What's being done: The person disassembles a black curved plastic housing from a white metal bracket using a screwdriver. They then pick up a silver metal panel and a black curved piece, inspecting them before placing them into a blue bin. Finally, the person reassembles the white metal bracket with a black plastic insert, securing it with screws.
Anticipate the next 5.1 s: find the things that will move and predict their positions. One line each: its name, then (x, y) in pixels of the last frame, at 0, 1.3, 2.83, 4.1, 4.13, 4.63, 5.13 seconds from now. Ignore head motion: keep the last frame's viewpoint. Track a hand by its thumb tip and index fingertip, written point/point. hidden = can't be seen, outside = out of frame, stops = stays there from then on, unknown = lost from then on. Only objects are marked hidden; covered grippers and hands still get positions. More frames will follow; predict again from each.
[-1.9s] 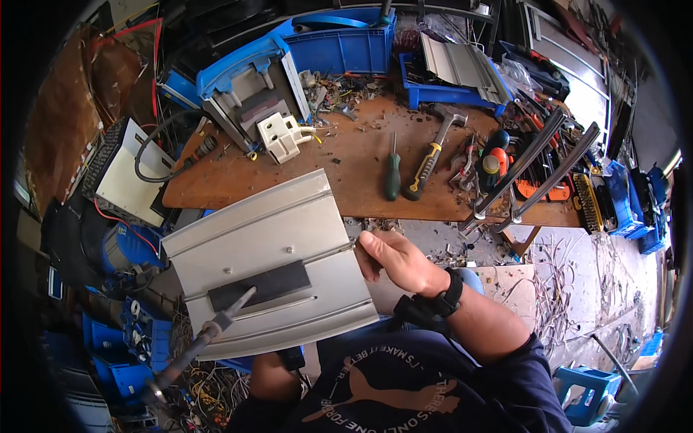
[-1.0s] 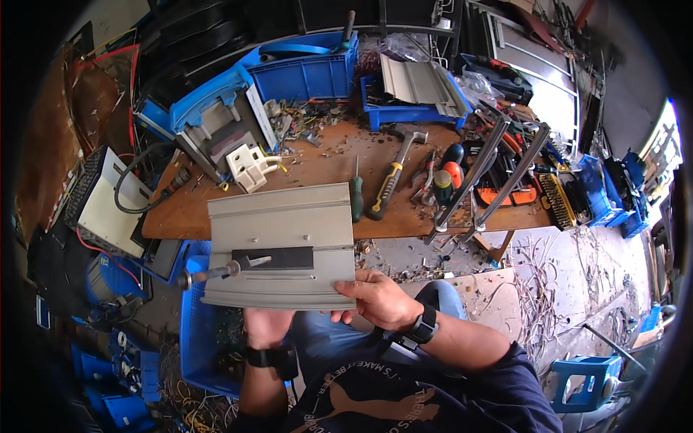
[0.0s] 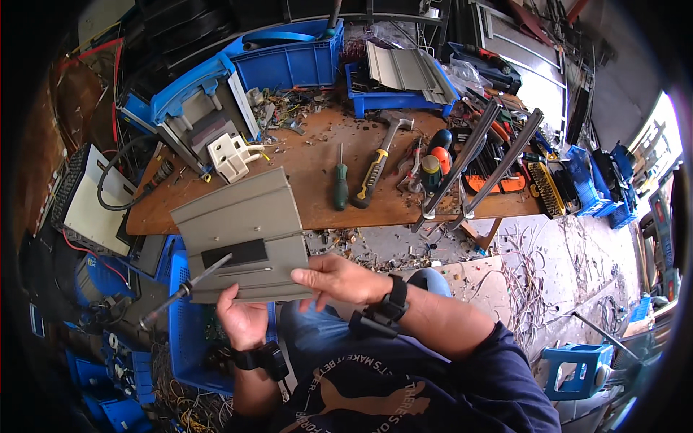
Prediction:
silver metal panel with black strip and rod: (245, 240) (222, 266) (243, 243) (241, 242) (241, 242) (240, 241) (237, 246)
thin dark hex key: hidden hidden (340, 271) (326, 270) stops
left hand: (230, 284)/(237, 265) (217, 311)/(213, 287) (226, 288)/(231, 264) (230, 289)/(230, 267) (230, 289)/(230, 267) (230, 290)/(231, 267) (234, 295)/(225, 270)
right hand: (301, 267)/(295, 279) (394, 174)/(398, 173) (342, 237)/(339, 231) (323, 229)/(322, 234) (323, 229)/(322, 234) (323, 233)/(321, 235) (325, 237)/(325, 242)

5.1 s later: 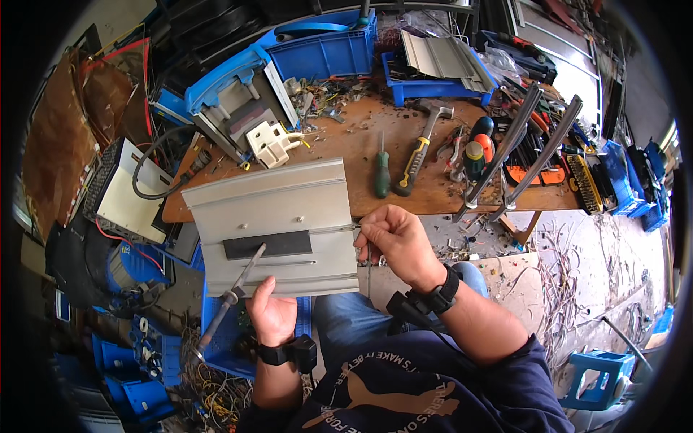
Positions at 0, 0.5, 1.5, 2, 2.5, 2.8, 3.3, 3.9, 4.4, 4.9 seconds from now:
silver metal panel with black strip and rod: (276, 233) (277, 235) (273, 239) (320, 226) (293, 211) (292, 202) stops
thin dark hex key: (368, 263) (367, 256) (371, 257) (401, 248) (354, 238) (343, 236) (350, 225) (429, 254) (512, 284) (522, 292)
left hand: (271, 281)/(263, 256) (277, 281)/(275, 261) (276, 284)/(277, 263) (316, 258)/(318, 248) (283, 234)/(288, 232) (274, 215)/(283, 215) (252, 217)/(224, 212) (268, 292)/(267, 288) (360, 370)/(365, 365) (401, 323)/(401, 321)
right hand: (366, 224)/(366, 229) (364, 231)/(363, 243) (367, 257)/(366, 255) (401, 245)/(393, 244) (355, 227)/(352, 234) (342, 228)/(342, 232) (347, 226)/(346, 227) (438, 260)/(432, 258) (515, 285)/(511, 285) (526, 297)/(522, 301)

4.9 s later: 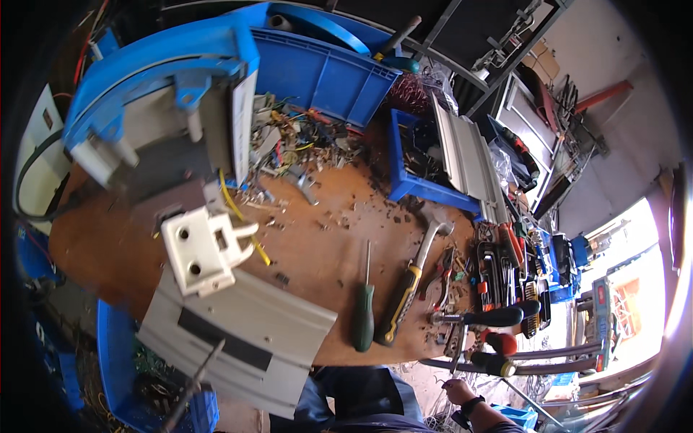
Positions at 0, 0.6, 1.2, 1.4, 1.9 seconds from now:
left hand: (315, 395)/(314, 391) (300, 408)/(299, 404) (222, 412)/(225, 409) (205, 392)/(209, 394) (238, 396)/(234, 382)
right hand: (447, 388)/(442, 390) (447, 407)/(442, 404) (424, 392)/(420, 390) (434, 382)/(429, 380) (394, 398)/(389, 393)

